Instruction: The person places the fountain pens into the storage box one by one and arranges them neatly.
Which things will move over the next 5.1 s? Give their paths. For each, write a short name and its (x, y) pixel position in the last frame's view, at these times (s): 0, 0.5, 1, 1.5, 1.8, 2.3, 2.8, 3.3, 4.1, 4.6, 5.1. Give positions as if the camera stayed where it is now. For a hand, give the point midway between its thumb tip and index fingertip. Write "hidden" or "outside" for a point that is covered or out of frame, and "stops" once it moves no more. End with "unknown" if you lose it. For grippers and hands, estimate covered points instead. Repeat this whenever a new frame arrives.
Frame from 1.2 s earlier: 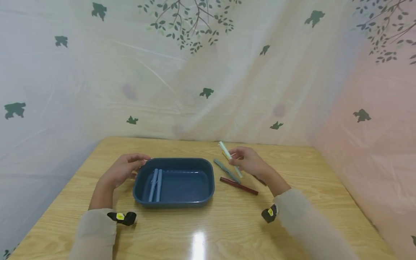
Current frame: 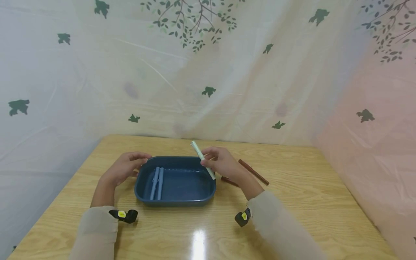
pale mint pen: (203, 160) (194, 163) (185, 167) (178, 174) (177, 177) (175, 181) (171, 184) (169, 184) stops
right hand: (201, 159) (191, 162) (184, 166) (176, 173) (175, 176) (172, 180) (169, 182) stops

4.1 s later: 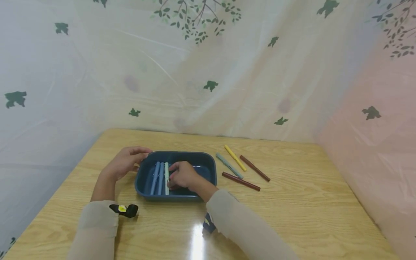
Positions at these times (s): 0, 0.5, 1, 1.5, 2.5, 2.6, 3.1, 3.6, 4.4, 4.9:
right hand: (168, 179) (168, 178) (170, 178) (176, 173) (199, 160) (202, 159) (220, 155) (240, 160) (257, 169) (256, 170)

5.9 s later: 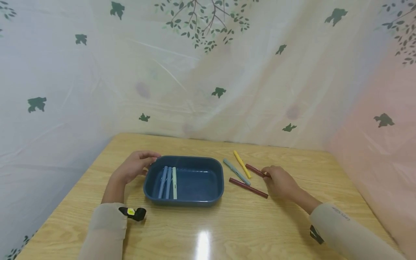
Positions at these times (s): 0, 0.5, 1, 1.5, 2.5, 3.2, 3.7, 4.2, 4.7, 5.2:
dark red pen: (262, 174) (265, 172) (266, 172) (265, 169) (260, 164) (250, 159) (244, 156) (236, 155) (226, 156) (210, 159)
right hand: (264, 176) (267, 174) (267, 173) (266, 170) (260, 162) (252, 157) (243, 153) (235, 151) (225, 152) (210, 155)

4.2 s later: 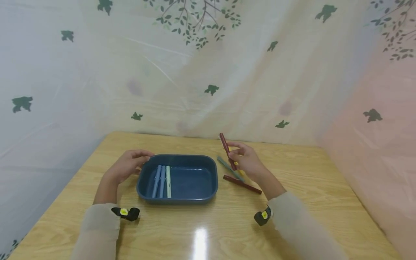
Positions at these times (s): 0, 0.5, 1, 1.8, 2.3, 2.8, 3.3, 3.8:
dark red pen: (228, 152) (218, 153) (202, 156) (183, 167) (179, 175) (177, 179) stops
right hand: (228, 149) (218, 149) (203, 152) (183, 164) (179, 172) (178, 176) (177, 179) (175, 180)

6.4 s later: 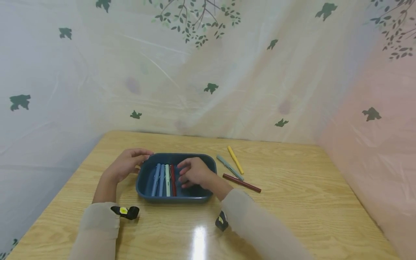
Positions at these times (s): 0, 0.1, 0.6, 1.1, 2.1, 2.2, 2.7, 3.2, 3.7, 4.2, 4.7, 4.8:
grey-green pen: (230, 168) (230, 168) (230, 168) (230, 168) (230, 168) (230, 168) (230, 168) (229, 167) (229, 167) (229, 166) (230, 158) (230, 156)
right hand: (179, 174) (180, 172) (187, 164) (202, 156) (230, 157) (231, 158) (232, 165) (231, 166) (230, 168) (231, 165) (231, 158) (231, 156)

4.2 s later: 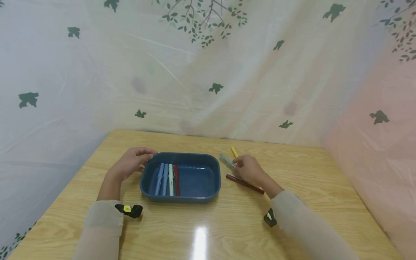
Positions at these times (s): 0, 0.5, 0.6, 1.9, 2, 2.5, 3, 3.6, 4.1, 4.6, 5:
grey-green pen: (233, 167) (234, 159) (234, 157) (222, 146) (220, 146) (213, 150) (206, 155) (196, 160) (189, 167) (186, 174) (184, 178)
right hand: (235, 166) (235, 159) (235, 157) (220, 146) (219, 146) (211, 150) (204, 153) (194, 158) (187, 165) (184, 173) (183, 177)

